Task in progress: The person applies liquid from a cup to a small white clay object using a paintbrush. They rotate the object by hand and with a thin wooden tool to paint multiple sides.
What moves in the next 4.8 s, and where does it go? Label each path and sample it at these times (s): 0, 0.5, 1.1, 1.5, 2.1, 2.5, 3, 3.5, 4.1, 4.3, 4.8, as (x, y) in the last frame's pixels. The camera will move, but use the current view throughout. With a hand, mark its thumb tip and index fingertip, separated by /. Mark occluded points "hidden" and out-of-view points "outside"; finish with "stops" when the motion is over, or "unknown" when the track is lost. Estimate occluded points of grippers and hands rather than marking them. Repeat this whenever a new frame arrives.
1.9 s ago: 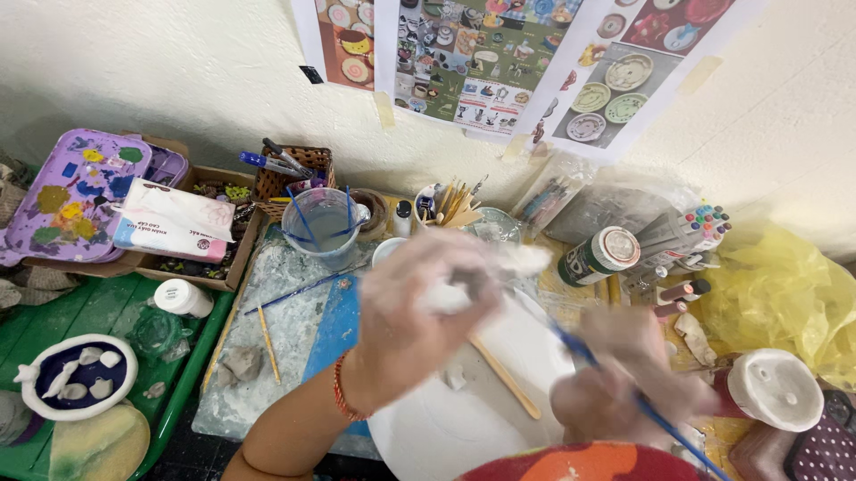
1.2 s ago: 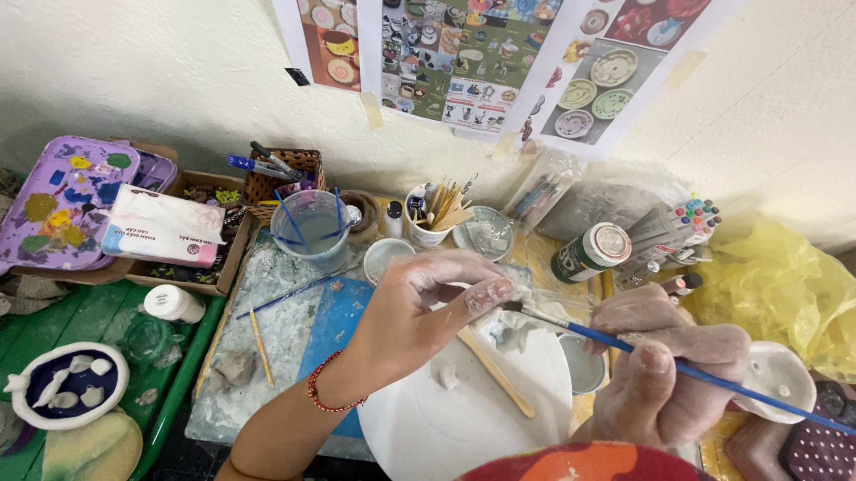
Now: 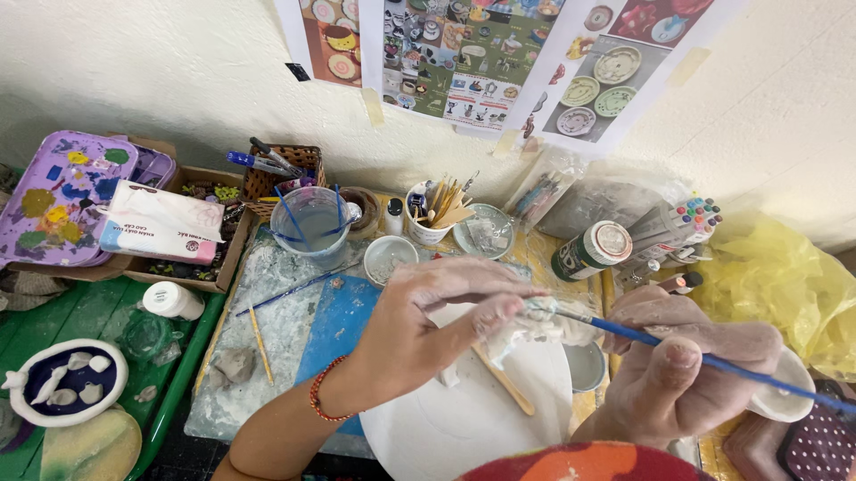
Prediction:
blue-handled paintbrush: (689, 351) (708, 311) (678, 338) (639, 299) (659, 317) (607, 287) (548, 295) (613, 240) (357, 204) (360, 197) (626, 294)
crumpled stained white tissue: (528, 325) (559, 290) (529, 310) (528, 269) (513, 299) (537, 354) (542, 379) (406, 246) (293, 276) (294, 286) (295, 309)
left hand: (512, 312)/(530, 289) (537, 331)/(543, 305) (512, 312)/(504, 289) (512, 307)/(501, 281) (495, 295)/(489, 275) (512, 342)/(516, 320) (520, 356)/(531, 339) (387, 248)/(370, 231) (305, 282)/(292, 280) (282, 244)/(269, 234) (468, 305)/(476, 264)
right hand: (688, 350)/(700, 329) (700, 294)/(681, 316) (679, 354)/(671, 321) (665, 293)/(655, 317) (704, 333)/(715, 312) (657, 252)/(639, 272) (563, 248)/(555, 259) (658, 229)/(635, 241) (342, 209)/(344, 205) (376, 192)/(379, 190) (696, 313)/(662, 308)

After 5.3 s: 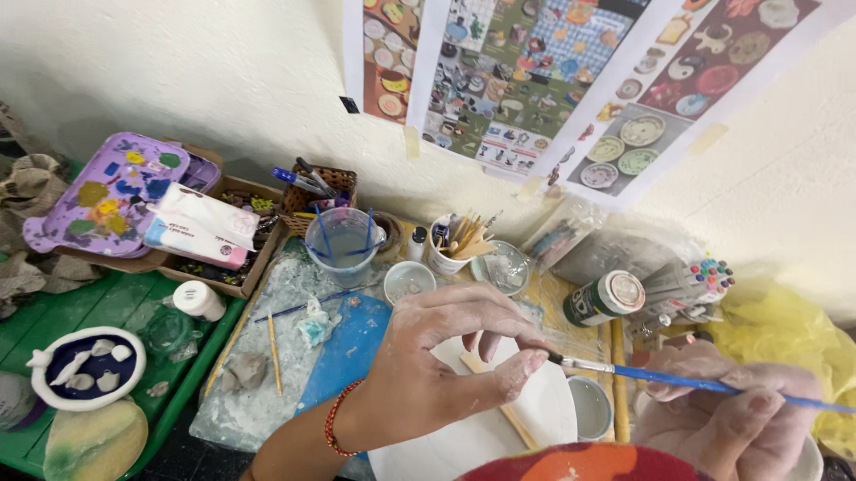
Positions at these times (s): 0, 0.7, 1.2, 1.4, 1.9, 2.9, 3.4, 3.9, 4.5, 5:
blue-handled paintbrush: (698, 383) (728, 408) (710, 413) (704, 411) (708, 402) (704, 392) (704, 398) (702, 416) stops
left hand: (531, 367)/(538, 345) (547, 389)/(560, 370) (541, 379)/(551, 355) (541, 375)/(549, 348) (541, 371)/(551, 347) (538, 358)/(554, 338) (537, 355)/(554, 334) (542, 358)/(549, 335) (534, 360)/(546, 342) (528, 358)/(540, 340)
right hand: (763, 406)/(721, 397) (698, 411)/(681, 389) (674, 413)/(674, 389) (661, 402)/(652, 378) (663, 397)/(661, 373) (641, 372)/(651, 364) (632, 369)/(635, 367) (624, 382)/(636, 374) (619, 382)/(628, 373) (608, 380)/(619, 373)

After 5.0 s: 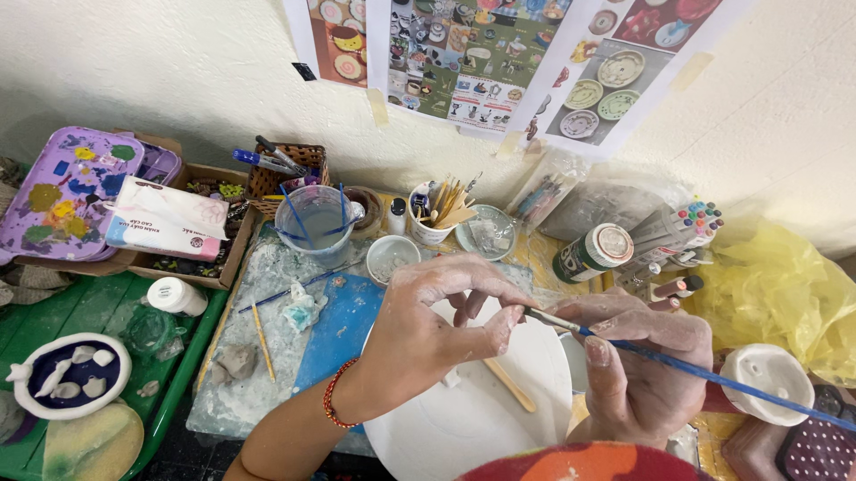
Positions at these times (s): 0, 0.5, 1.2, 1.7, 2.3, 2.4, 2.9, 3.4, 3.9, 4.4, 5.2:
blue-handled paintbrush: (689, 367) (684, 357) (684, 361) (686, 359) (692, 336) (693, 335) (695, 359) (698, 341) (696, 352) (691, 364) (685, 304)
left hand: (511, 325)/(522, 305) (508, 322)/(520, 301) (514, 318)/(527, 299) (514, 317)/(526, 299) (518, 335)/(537, 306) (526, 330)/(539, 304) (528, 329)/(536, 310) (530, 321)/(532, 308) (533, 320)/(534, 299) (528, 303)/(521, 294) (533, 335)/(536, 304)
right hand: (595, 338)/(607, 330) (593, 332)/(613, 320) (594, 332)/(599, 329) (598, 332)/(620, 321) (619, 324)/(638, 315) (623, 324)/(639, 318) (618, 345)/(613, 340) (622, 333)/(637, 322) (622, 335)/(630, 321) (612, 336)/(606, 318) (636, 313)/(623, 300)

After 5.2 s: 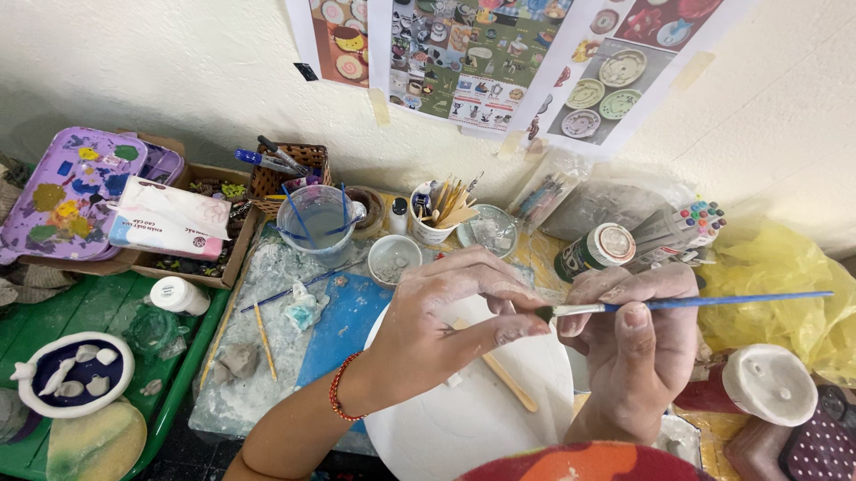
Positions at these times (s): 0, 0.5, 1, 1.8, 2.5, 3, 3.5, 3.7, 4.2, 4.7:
blue-handled paintbrush: (685, 302) (702, 299) (700, 319) (694, 318) (700, 313) (702, 317) (695, 370) (694, 374) (692, 370) (712, 364)
left hand: (531, 334)/(534, 303) (531, 318)/(529, 299) (529, 311)/(526, 305) (519, 297)/(519, 317) (529, 305)/(522, 286) (524, 306)/(535, 303) (517, 289)/(550, 267) (499, 292)/(554, 231) (475, 290)/(542, 221) (495, 297)/(547, 228)
right hand: (635, 311)/(622, 298) (637, 308)/(621, 303) (625, 323)/(620, 307) (618, 319)/(608, 298) (645, 308)/(630, 300) (635, 315)/(616, 307) (606, 322)/(619, 307) (609, 323)/(627, 303) (623, 316)/(635, 302) (625, 312)/(635, 302)

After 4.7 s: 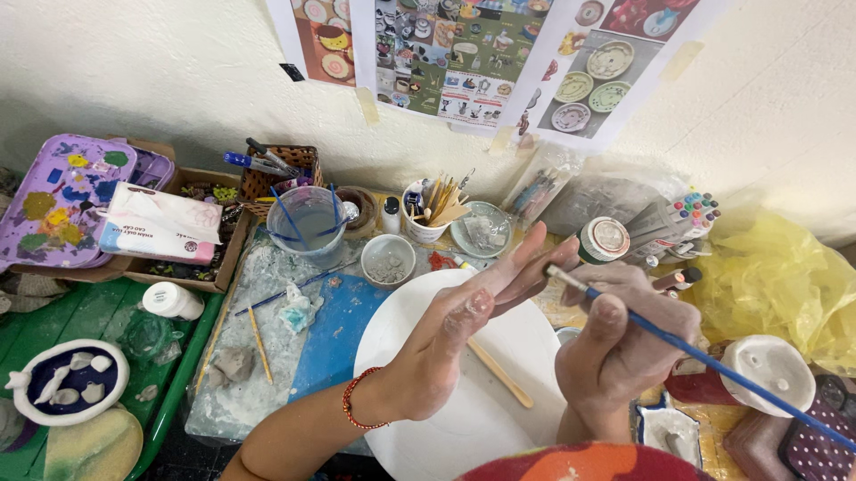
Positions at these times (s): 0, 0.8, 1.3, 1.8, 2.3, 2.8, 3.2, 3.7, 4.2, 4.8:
blue-handled paintbrush: (698, 355) (649, 273) (577, 276) (556, 265) (581, 265) (558, 259) (572, 252) (568, 265) (557, 264) (596, 267)
left hand: (478, 294)/(533, 225) (531, 326)/(539, 299) (528, 345)/(535, 310) (519, 333)/(531, 308) (519, 323)/(523, 305) (518, 323)/(526, 312) (537, 334)/(540, 298) (518, 338)/(528, 313) (520, 344)/(536, 319) (523, 325)/(521, 302)
right hand: (610, 306)/(623, 296) (627, 282)/(602, 294) (591, 271)/(567, 294) (572, 263)/(545, 290) (583, 274)/(557, 285) (572, 263)/(546, 289) (582, 259)/(557, 276) (578, 268)/(556, 290) (572, 269)/(551, 291) (587, 284)/(564, 289)

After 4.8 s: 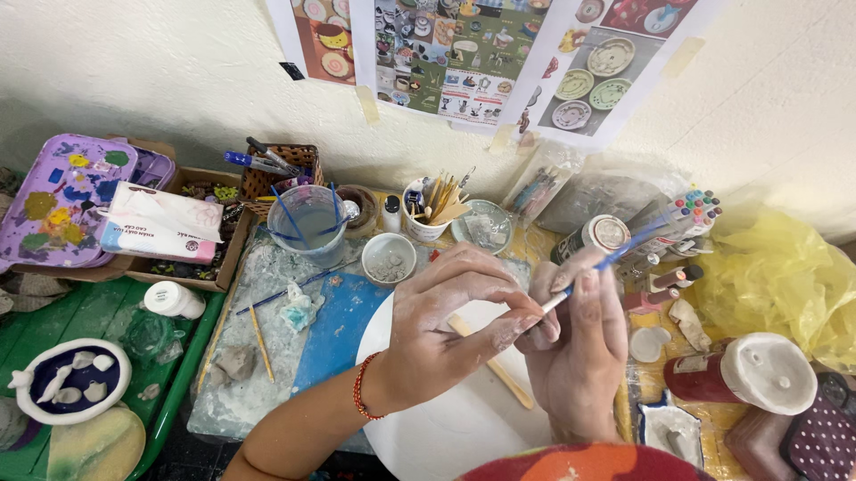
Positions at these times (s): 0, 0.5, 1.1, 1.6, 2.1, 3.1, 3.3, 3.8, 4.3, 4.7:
blue-handled paintbrush: (602, 265) (621, 268) (595, 263) (589, 255) (624, 267) (660, 274) (635, 271) (667, 290) (627, 263) (604, 258)
left hand: (527, 323)/(526, 300) (537, 340)/(543, 306) (520, 336)/(515, 320) (520, 315)/(532, 305) (526, 328)/(538, 300) (527, 325)/(539, 298) (524, 327)/(527, 311) (518, 326)/(515, 308) (523, 325)/(528, 303) (519, 331)/(529, 314)
right hand: (592, 282)/(569, 286) (617, 283)/(588, 288) (585, 281)/(562, 291) (587, 270)/(564, 281) (615, 279)/(590, 289) (633, 288)/(607, 295) (613, 286)/(590, 293) (613, 305)/(591, 302) (595, 281)/(574, 282) (593, 273)/(568, 282)

